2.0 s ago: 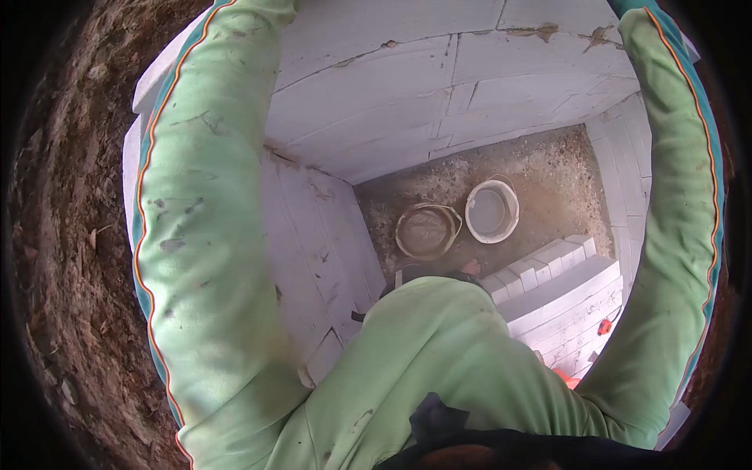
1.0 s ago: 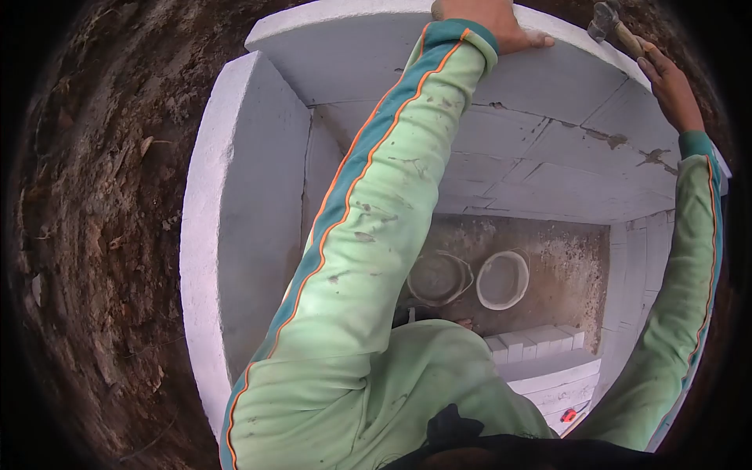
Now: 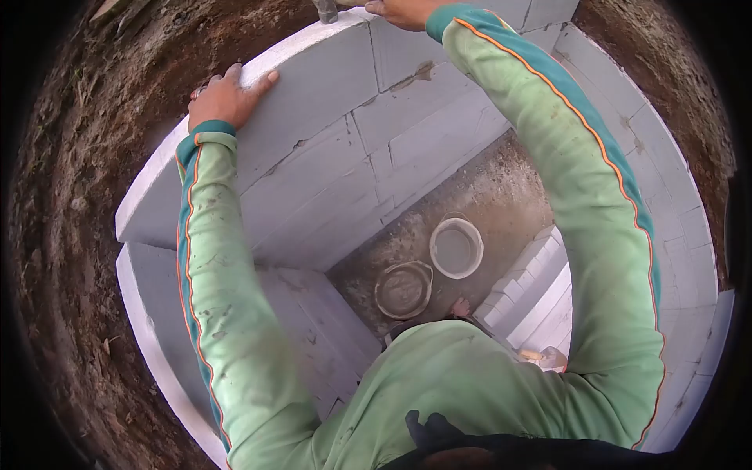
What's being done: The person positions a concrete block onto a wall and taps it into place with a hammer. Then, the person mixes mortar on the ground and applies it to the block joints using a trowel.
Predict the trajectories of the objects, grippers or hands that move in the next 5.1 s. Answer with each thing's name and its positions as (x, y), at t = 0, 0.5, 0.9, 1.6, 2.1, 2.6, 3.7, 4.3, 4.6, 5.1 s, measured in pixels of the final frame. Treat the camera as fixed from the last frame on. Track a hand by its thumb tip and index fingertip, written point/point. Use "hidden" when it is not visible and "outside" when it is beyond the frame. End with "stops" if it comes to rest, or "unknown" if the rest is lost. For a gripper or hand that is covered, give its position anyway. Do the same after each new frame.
ball-peen hammer with wooden handle: (330, 8) (466, 173) (523, 310) (578, 312) (563, 310) stops
pointed trowel with wooden handle: (544, 357) (544, 357) (544, 357) (544, 357) (544, 357) (547, 354) (583, 245) (578, 243) (580, 245) (583, 274)
white water bucket: (456, 248) (456, 248) (456, 248) (456, 248) (456, 248) (456, 248) (457, 247) (505, 221) (516, 217) (510, 219)
left hand: (275, 75)/(232, 65) (358, 54)/(315, 19) (366, 42)/outside (433, 338)/(413, 321) (426, 338)/(410, 334) (404, 300)/(392, 297) (456, 224)/(450, 216) (521, 216)/(515, 212) (531, 217)/(527, 208) (437, 256)/(440, 243)
right hand: (366, 2)/outside (478, 200)/(473, 194) (520, 325)/(524, 322) (565, 319)/(575, 317) (534, 318)/(537, 309) (532, 351)/(530, 354) (574, 257)/(580, 263) (575, 258)/(580, 259) (574, 258)/(580, 261) (575, 264)/(581, 273)

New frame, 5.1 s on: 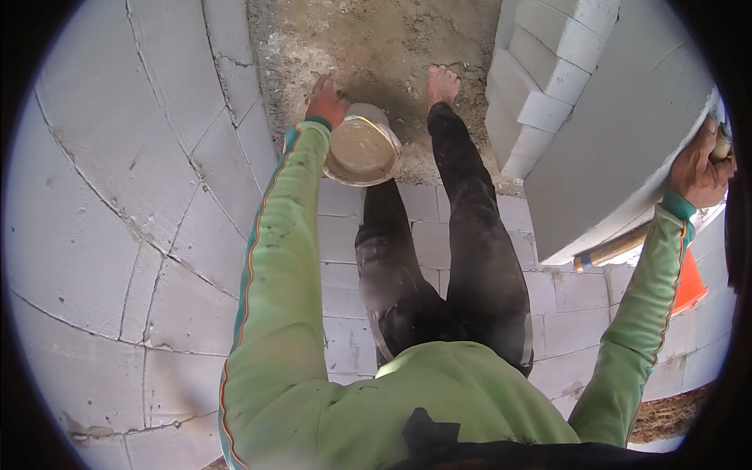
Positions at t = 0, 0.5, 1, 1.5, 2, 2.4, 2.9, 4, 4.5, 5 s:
pointed trowel with wooden handle: hidden hidden hidden hidden hidden outside outside (455, 115) (475, 88) (474, 82)
brown mortar bucket with wire handle: (361, 148) (349, 141) (300, 3) outside stops
left hand: (346, 99)/(331, 68) (351, 193)/(347, 174) (297, 80)/(294, 54) (331, 60)/(320, 12) (300, 180)/(277, 144) (302, 180)/(280, 145) (296, 180)/(283, 142) (395, 152)/(392, 125) (401, 158)/(400, 131) (397, 156)/(397, 130)

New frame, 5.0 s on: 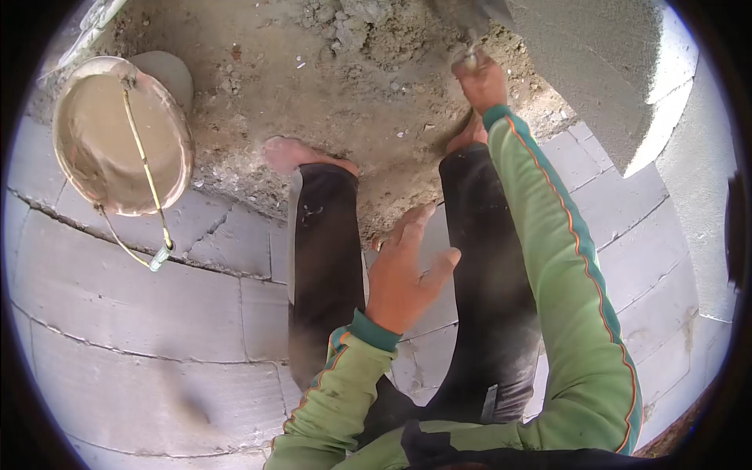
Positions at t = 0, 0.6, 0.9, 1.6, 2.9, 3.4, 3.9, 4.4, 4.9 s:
pointed trowel with wooden handle: (472, 28) (393, 59) (385, 6) outside (392, 57) (406, 95) (439, 74) (436, 97) (428, 96)
white water bucket: (94, 21) (94, 21) (94, 21) (94, 21) hidden hidden hidden hidden outside
left hand: (452, 255)/(427, 208) (459, 245)/(432, 199) (449, 238)/(418, 195) (437, 235)/(407, 192) unknown
right hand: (451, 71)/(456, 55) (415, 95)/(422, 75) (403, 48)/(399, 25) (389, 25)/(386, 10) (398, 117)/(405, 101) (404, 136)/(408, 134) (405, 109)/(418, 112) (430, 142)/(436, 134) (415, 176)/(429, 167)

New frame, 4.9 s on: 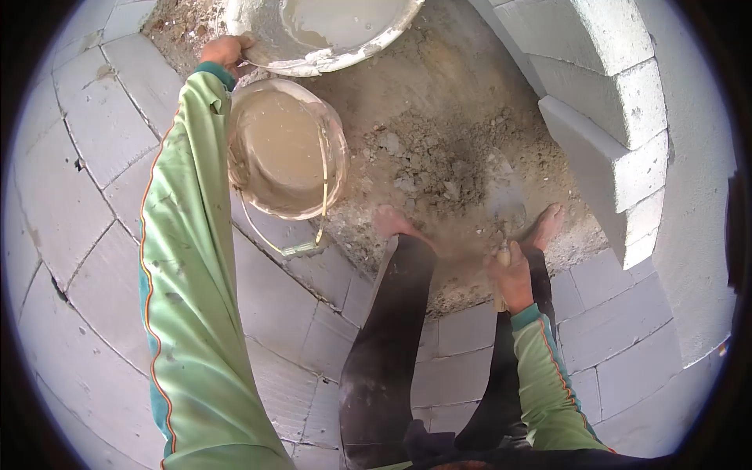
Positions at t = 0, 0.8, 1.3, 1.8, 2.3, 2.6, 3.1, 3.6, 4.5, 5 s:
pointed trowel with wooden handle: (506, 206) (514, 181) (515, 181) (522, 179) (499, 185) (459, 180) (434, 158) (442, 171) (440, 90) (537, 183)
white water bucket: (323, 28) (364, 65) (370, 74) (352, 75) (284, 51) (319, 67) hidden hidden hidden hidden
left hand: (249, 38)/(239, 41) (284, 67)/(263, 43) (293, 71)/(274, 46) (275, 56)/(255, 41) (230, 37)/(207, 23) (413, 262)/(355, 239) (448, 252)/(414, 226) (459, 251)/(430, 221) (461, 247)/(435, 217) (458, 241)/(434, 214)
right hand: (487, 257)/(497, 254) (499, 238)/(507, 236) (503, 232)/(510, 230) (508, 220)/(517, 214) (504, 196)/(517, 186) (473, 221)/(481, 212) (444, 188)/(442, 197) (477, 179)/(483, 172) (457, 106)/(465, 119) (516, 209)/(519, 209)

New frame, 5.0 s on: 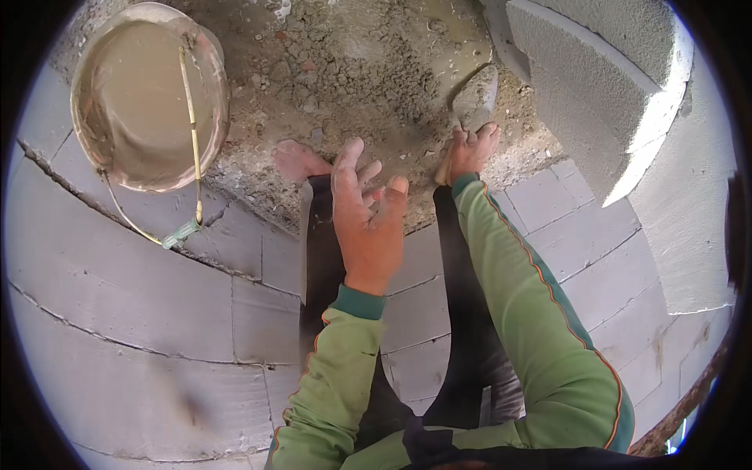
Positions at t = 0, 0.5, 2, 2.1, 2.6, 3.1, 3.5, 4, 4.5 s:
pointed trowel with wooden handle: (474, 101) (422, 45) (320, 79) (368, 71) (370, 76) (407, 150) (389, 64) (390, 73) (409, 57)
left hand: (400, 179)/(358, 145) (393, 182)/(352, 148) (425, 196)/(388, 152) (423, 197)/(385, 153) (443, 213)/(411, 172) (438, 217)/(411, 174) (439, 215)/(414, 174) (432, 207)/(401, 164) (427, 208)/(397, 166)
right hand: (449, 129)/(451, 130) (408, 81)/(423, 82) (349, 114)/(365, 110) (382, 106)/(395, 106) (387, 106)/(383, 122) (445, 168)/(450, 156) (405, 73)/(407, 86) (419, 109)/(428, 98) (406, 86)/(409, 96)

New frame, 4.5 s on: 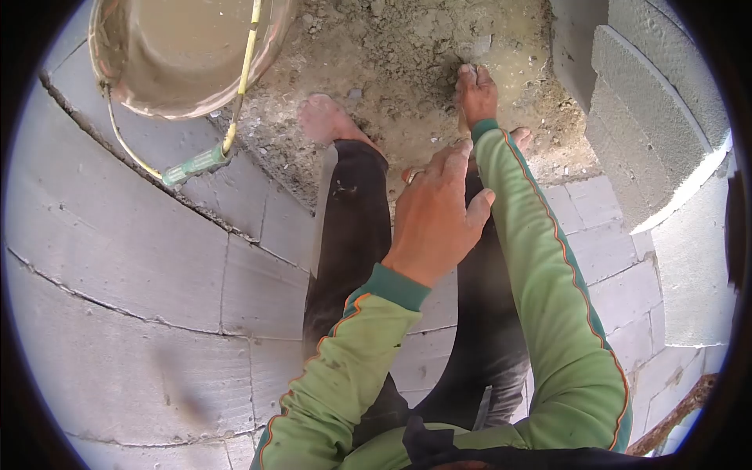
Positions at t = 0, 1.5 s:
pointed trowel with wooden handle: (474, 42) (446, 6)
right hand: (464, 69)/(462, 79) (447, 39)/(443, 46)

